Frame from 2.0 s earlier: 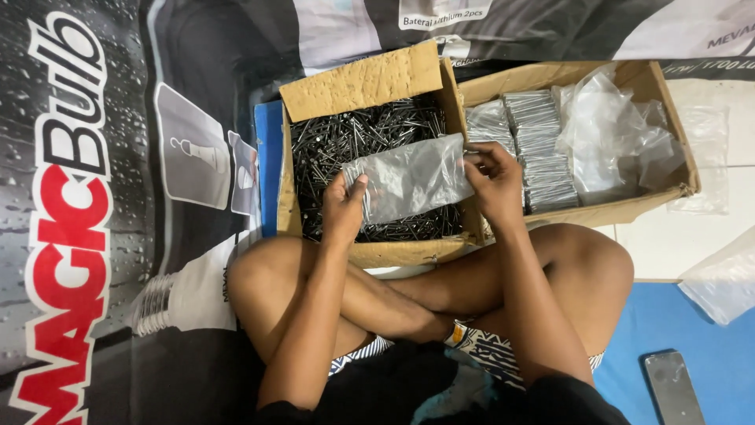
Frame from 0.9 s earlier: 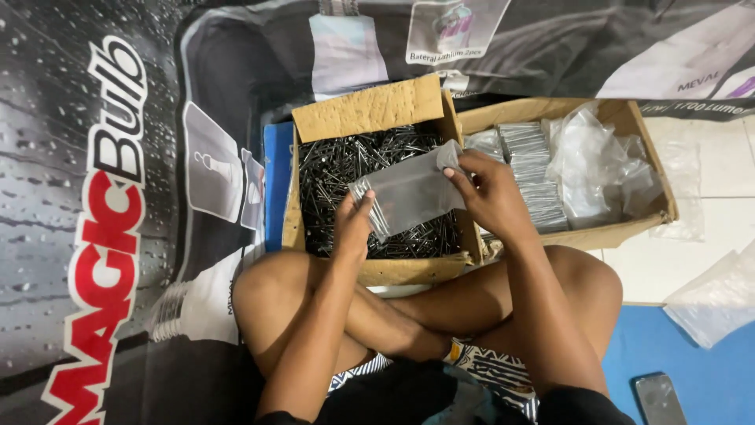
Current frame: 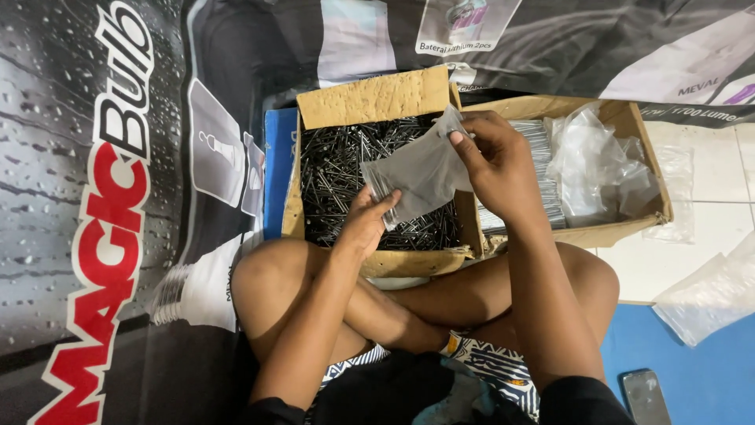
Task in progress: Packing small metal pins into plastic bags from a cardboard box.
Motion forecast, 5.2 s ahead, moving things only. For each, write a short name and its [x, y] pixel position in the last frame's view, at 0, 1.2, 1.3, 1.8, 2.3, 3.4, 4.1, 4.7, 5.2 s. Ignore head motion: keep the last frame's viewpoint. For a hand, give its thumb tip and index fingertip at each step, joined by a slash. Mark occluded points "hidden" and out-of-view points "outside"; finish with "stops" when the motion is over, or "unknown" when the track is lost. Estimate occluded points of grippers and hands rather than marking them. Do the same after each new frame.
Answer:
clear plastic bag with metal pins: [418, 172] [416, 171] [416, 167] [400, 173] [389, 167] [377, 166] [384, 185] [382, 184] [378, 187]
left hand: [398, 192]/[392, 181] [399, 194]/[399, 182] [400, 196]/[396, 180] [361, 185]/[362, 178] [357, 184]/[351, 177] [340, 177]/[342, 173] [347, 175]/[350, 176] [346, 172]/[351, 177] [344, 174]/[348, 171]
right hand: [455, 134]/[446, 133] [445, 132]/[443, 124] [444, 133]/[445, 112] [479, 168]/[435, 157] [399, 221]/[406, 211] [433, 181]/[430, 180] [438, 178]/[449, 160] [440, 173]/[454, 150] [429, 180]/[432, 162]

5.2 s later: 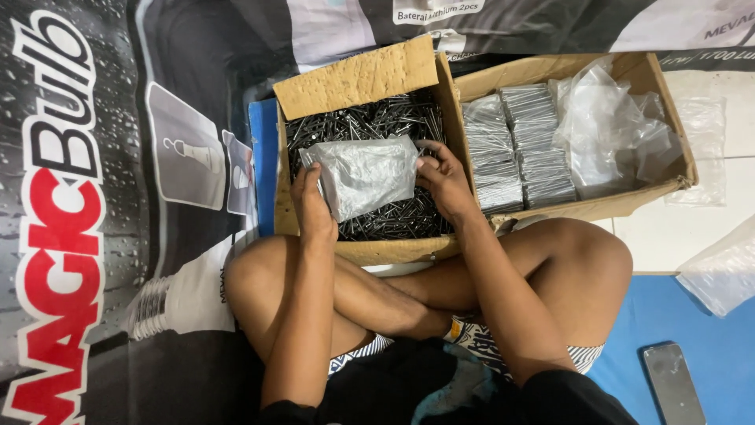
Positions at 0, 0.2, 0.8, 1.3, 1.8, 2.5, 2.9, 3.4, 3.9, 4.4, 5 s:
clear plastic bag with metal pins: [362, 176] [369, 176] [372, 179] [375, 188] [381, 181] [385, 144] [378, 119] [405, 137] [407, 148] [401, 152] [399, 155]
left hand: [323, 166]/[327, 163] [336, 169]/[341, 166] [342, 177]/[341, 175] [358, 190]/[359, 180] [358, 176]/[359, 171] [367, 172]/[366, 158] [348, 166]/[342, 153] [356, 170]/[357, 157] [347, 167]/[353, 163] [352, 166]/[352, 168] [333, 166]/[347, 171]
right hand: [417, 163]/[420, 143] [417, 164]/[419, 150] [410, 168]/[411, 159] [406, 173]/[392, 179] [411, 172]/[404, 162] [405, 112]/[387, 97] [379, 179]/[391, 138] [382, 193]/[388, 182] [393, 206]/[399, 200] [397, 207]/[401, 202] [396, 213]/[387, 193]

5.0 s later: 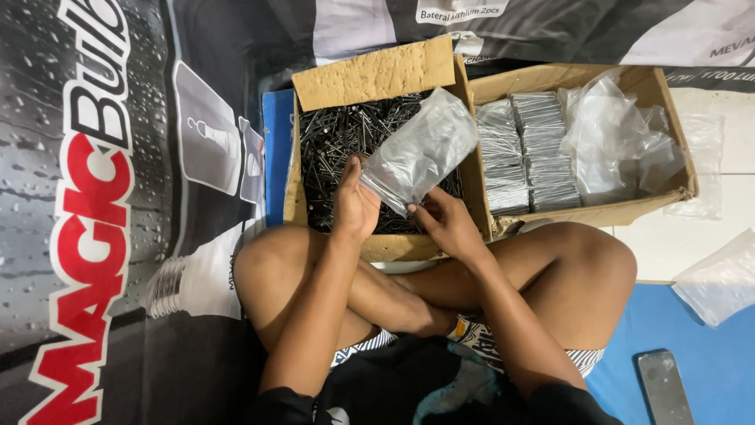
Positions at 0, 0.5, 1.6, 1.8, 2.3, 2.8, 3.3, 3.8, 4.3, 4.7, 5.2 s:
clear plastic bag with metal pins: [419, 150] [400, 144] [394, 151] [401, 154] [401, 155] [404, 157] [405, 161] [407, 166] [398, 158] [394, 160] [400, 159]
left hand: [352, 157]/[365, 164] [368, 164]/[376, 167] [364, 164]/[366, 160] [367, 164]/[370, 160] [368, 162]/[371, 159] [373, 166]/[376, 163] stops
right hand: [413, 207]/[405, 187] [415, 173]/[412, 172] [405, 205]/[407, 198] [404, 207]/[403, 200] [414, 180]/[414, 162] [430, 117]/[430, 88] [415, 124]/[407, 109] [417, 150]/[411, 145] [416, 168]/[412, 140] [419, 152]/[409, 116] [420, 135]/[418, 121]

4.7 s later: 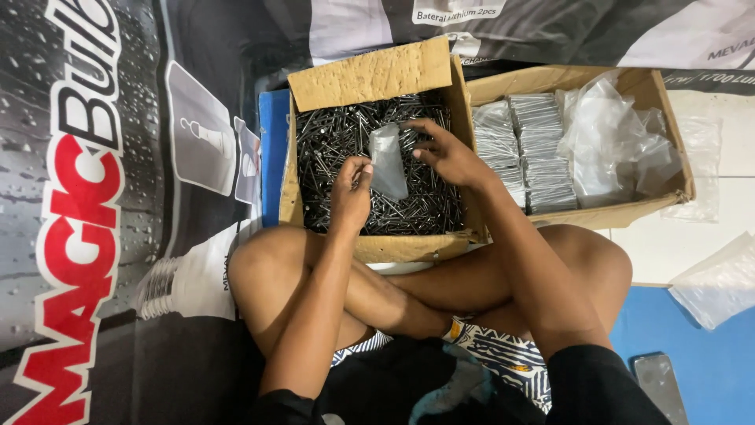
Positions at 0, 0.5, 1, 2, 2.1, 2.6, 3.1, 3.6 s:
thin metal pin: hidden hidden hidden hidden hidden [439, 134] [411, 127] hidden
right hand: [413, 153]/[403, 117] [415, 136]/[412, 121] [411, 150]/[408, 136] [426, 197]/[420, 183] [422, 197]/[420, 183] [428, 160]/[428, 155] [415, 120]/[420, 110] [393, 152]/[387, 151]

